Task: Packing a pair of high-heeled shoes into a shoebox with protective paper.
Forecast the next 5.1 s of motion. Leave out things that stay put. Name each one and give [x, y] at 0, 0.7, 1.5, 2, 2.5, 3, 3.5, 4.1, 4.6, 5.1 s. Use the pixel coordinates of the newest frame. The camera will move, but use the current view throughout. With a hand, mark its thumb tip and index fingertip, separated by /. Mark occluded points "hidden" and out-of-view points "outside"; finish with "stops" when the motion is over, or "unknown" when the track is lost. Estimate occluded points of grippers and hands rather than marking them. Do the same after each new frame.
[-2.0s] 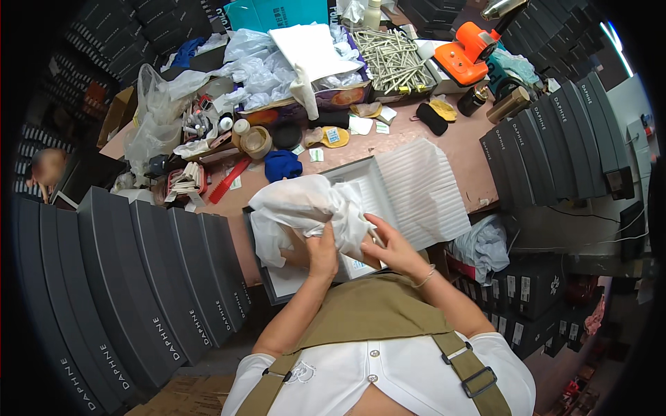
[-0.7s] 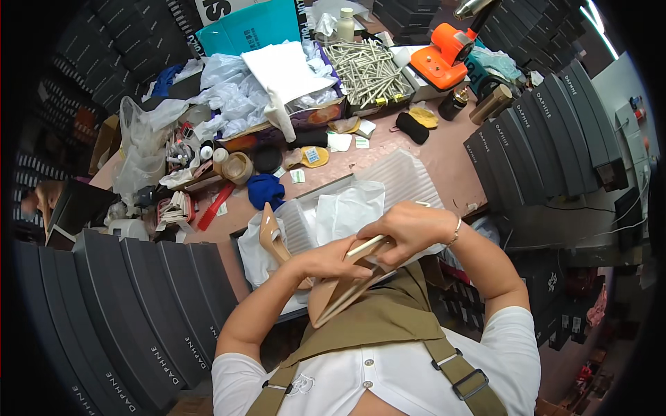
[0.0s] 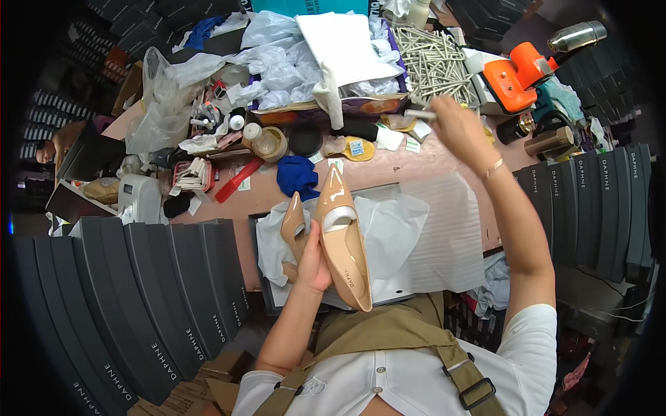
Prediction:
beige high-heeled shoe: [342, 241] [353, 297] [341, 304] [348, 307] [337, 312] [331, 313] [326, 309] [340, 318] [326, 325] [331, 298]
white toe-shaping insert: [338, 215] [333, 244] [329, 275] [385, 240] [385, 240] [385, 240] [385, 240] [385, 240] [385, 240] [399, 203]
crumpled tissue wad: [339, 225] [350, 232] [363, 239] stops
left hand: [312, 221]/[345, 218] [319, 265]/[337, 256] [310, 273]/[330, 264] [306, 272]/[327, 261] [293, 239]/[306, 237] [302, 240]/[316, 240] [301, 242]/[318, 244] [321, 310]/[323, 271] [295, 282]/[302, 262] [291, 262]/[332, 258]
right hand: [430, 127]/[430, 112] [341, 274]/[342, 267] [340, 281]/[341, 279] [308, 279]/[312, 261] [296, 291]/[301, 269] [315, 311]/[317, 281] [312, 323]/[308, 291] [359, 290]/[339, 249] [327, 326]/[312, 281] [383, 226]/[384, 213]

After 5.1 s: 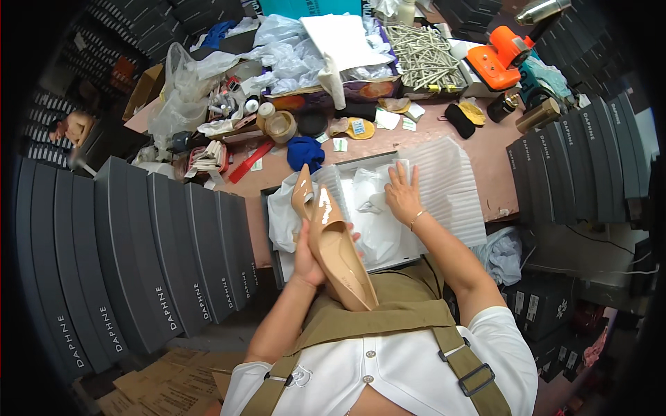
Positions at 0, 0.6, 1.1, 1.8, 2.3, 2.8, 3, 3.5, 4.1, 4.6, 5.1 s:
beige high-heeled shoe: [339, 250] [340, 245] [334, 247] [338, 241] [352, 244] [373, 207] stops
beige high-heeled shoe: [303, 198] [303, 198] [303, 198] [303, 198] [303, 198] [305, 211] [306, 229] [324, 257] [327, 250] [329, 248] [337, 255]
white toe-shaping insert: [400, 172] [353, 225] [333, 230] [335, 227] [352, 219] [373, 199] [381, 192] stops
white toe-shaping insert: hidden hidden hidden hidden hidden [310, 197] [314, 206] [319, 216] [325, 227] [324, 234] [327, 234]
crumpled tissue wad: [373, 206] [373, 206] [373, 206] [363, 210] [354, 226] [372, 205] [379, 197] [379, 197] hidden hidden hidden
crumpled tissue wad: hidden hidden hidden hidden hidden hidden [317, 213] [322, 224] [328, 236] [352, 219] [383, 201]
left hand: [301, 221]/[339, 218] [328, 237]/[335, 231] [336, 241]/[327, 225] [330, 234]/[327, 226] [345, 230]/[338, 219] [312, 218]/[293, 206] [299, 221]/[308, 218] [299, 224]/[330, 222] [304, 226]/[335, 228] [304, 226]/[333, 224] [306, 225]/[334, 223]
right hand: [386, 196]/[387, 184] [355, 223]/[345, 208] [351, 231]/[342, 218] [367, 221]/[367, 208] [355, 229]/[357, 193] [359, 213]/[357, 183] [330, 220]/[328, 189] [326, 240]/[322, 236] [355, 221]/[353, 208] [359, 225]/[360, 221] [339, 243]/[339, 241]

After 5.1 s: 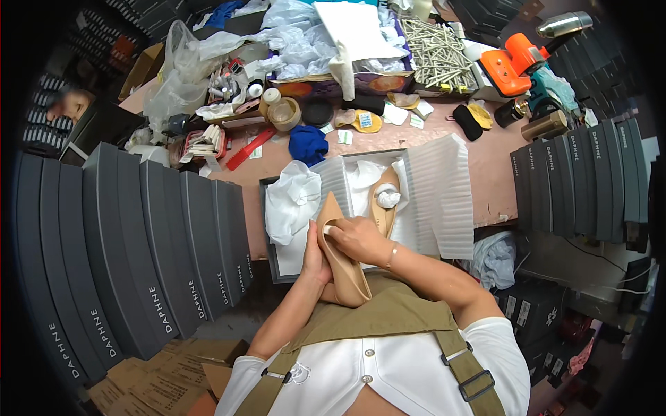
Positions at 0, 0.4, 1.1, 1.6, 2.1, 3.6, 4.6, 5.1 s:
beige high-heeled shoe: [342, 255] [335, 242] [343, 263] [342, 229] [337, 235] [342, 241] [342, 241] [335, 238]
white toe-shaping insert: [330, 230] [373, 172] [373, 172] [373, 172] [373, 172] [342, 239] [333, 228] [326, 223]
left hand: [308, 218]/[337, 217] [300, 210]/[329, 208] [309, 197]/[320, 197] [322, 216]/[331, 191] [306, 200]/[322, 193] [315, 220]/[347, 221] [314, 220]/[343, 217] [318, 222]/[344, 225]
right hand: [341, 239]/[341, 237] [328, 243]/[324, 227] [314, 253]/[315, 241] [365, 205]/[349, 183] [338, 271]/[321, 223] [360, 231]/[359, 224] [349, 248]/[350, 244] [355, 205]/[351, 201]

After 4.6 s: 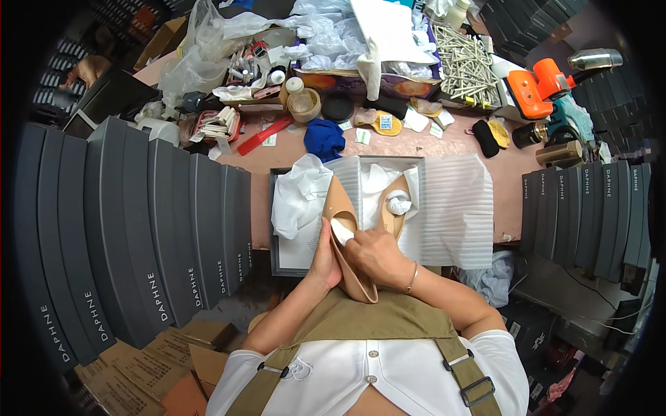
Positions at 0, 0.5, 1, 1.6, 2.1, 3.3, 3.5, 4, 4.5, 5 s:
beige high-heeled shoe: [393, 209] [393, 209] [393, 209] [393, 209] [393, 209] [393, 209] [393, 209] [392, 212] [354, 208] [339, 244]
beige high-heeled shoe: [347, 244] [340, 241] [346, 242] [360, 251] [352, 239] [366, 242] [383, 210] [442, 210] [393, 212] [391, 238]
white toe-shaping insert: [398, 194] [398, 194] [398, 194] [398, 194] [398, 194] hidden hidden [398, 195] [355, 185] [342, 197]
white toe-shaping insert: [341, 232] [334, 225] [342, 225] [344, 223] [346, 218] [365, 213] [386, 183] [455, 187] [404, 188] [397, 205]
crumpled tissue wad: hidden hidden hidden hidden hidden hidden hidden [396, 202] [355, 192] [341, 211]
crumpled tissue wad: [399, 205] [399, 205] [399, 205] [399, 205] [383, 224] [368, 221] [386, 190] [452, 193] [403, 195] [395, 220]
left hand: [321, 219]/[349, 219] [324, 222]/[349, 227] [328, 219]/[357, 225] [345, 223]/[361, 221] [345, 221]/[345, 216] [361, 219]/[359, 201] [381, 199]/[372, 177] [385, 225]/[373, 206] [335, 241]/[333, 209] [315, 264]/[325, 234]
right hand: [353, 251]/[354, 248] [363, 209]/[360, 204] [377, 183]/[374, 179] [349, 214]/[345, 181] [379, 230]/[382, 217] [368, 217]/[381, 169] [400, 230]/[412, 198] [456, 228]/[458, 210] [415, 246]/[425, 213] [408, 271]/[404, 238]

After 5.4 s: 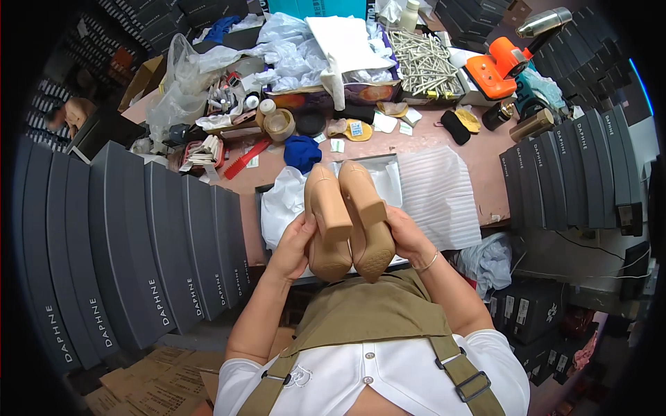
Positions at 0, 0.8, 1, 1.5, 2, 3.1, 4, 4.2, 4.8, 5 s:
beige high-heeled shoe: [328, 222] [322, 226] [312, 229] [302, 237] [427, 198] [427, 251] [400, 226] [410, 201] [427, 188] [427, 188]
beige high-heeled shoe: [366, 220] [359, 224] [365, 210] [302, 190] [302, 190] [302, 190] [302, 190] [302, 190] [300, 187] [355, 247]
white shoe dust bag: [381, 187] [381, 187] [381, 187] [381, 187] [370, 214] [395, 174] [393, 212] [408, 193] [430, 181] [430, 181]
ribbed white protective paper: [435, 198] [435, 198] [435, 198] [435, 198] [435, 198] [435, 198] [435, 198] [435, 198] [369, 209] [387, 204]
left hand: [310, 215]/[325, 208] [304, 212]/[321, 207] [293, 210]/[310, 206] [290, 222]/[305, 216] [372, 181]/[367, 174] [368, 194]/[377, 179] [389, 285]/[416, 275] [396, 284]/[423, 264] [309, 224]/[296, 209] [333, 256]/[338, 235]
right hand: [381, 202]/[359, 207] [370, 203]/[352, 208] [373, 200]/[363, 196] [340, 263]/[322, 234] [439, 241]/[429, 225] [478, 280]/[446, 258] [424, 232]/[405, 217] [412, 238]/[410, 222] [400, 211]/[403, 180] [401, 259]/[377, 237]

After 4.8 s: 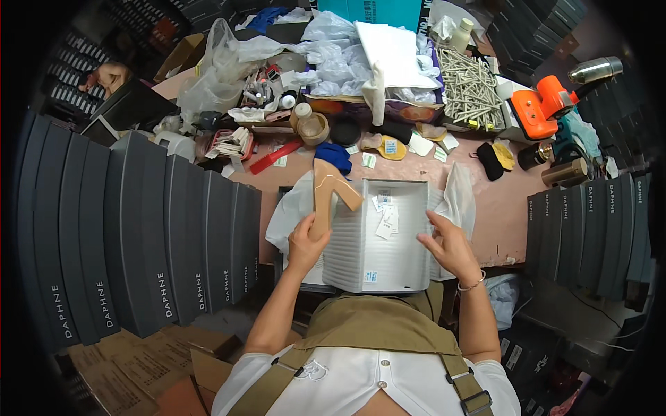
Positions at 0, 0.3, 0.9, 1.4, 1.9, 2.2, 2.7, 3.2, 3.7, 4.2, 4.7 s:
beige high-heeled shoe: [326, 198] [369, 273] [378, 250] [377, 242] [369, 230] [363, 242] [342, 227] [475, 265] [494, 278] [368, 241] hidden
white shoe dust bag: [290, 216] [290, 216] [315, 188] [327, 201] [355, 219] [351, 229] [339, 217] [472, 270] [490, 279] [367, 235] hidden
ribbed white protective paper: [390, 237] [409, 242] [409, 242] [409, 242] [409, 242] [409, 242] [409, 242] [409, 242] [400, 237] [342, 244] [397, 231]
left hand: [328, 236]/[318, 217] [346, 275]/[354, 255] [307, 197]/[309, 192] [321, 218]/[321, 208] [371, 280]/[379, 270] [385, 300]/[393, 290] [306, 228]/[330, 222] [418, 277]/[428, 244] [404, 234]/[396, 230] [316, 230]/[313, 226] [372, 269]/[373, 241]
right hand: [420, 243]/[430, 211] [411, 293]/[392, 266] [434, 262]/[403, 249] [430, 245]/[398, 237] [406, 241]/[389, 233] [388, 255]/[374, 246] [339, 276]/[345, 258] [483, 286]/[481, 260] [503, 295]/[501, 270] [371, 257]/[377, 239] [439, 229]/[441, 217]

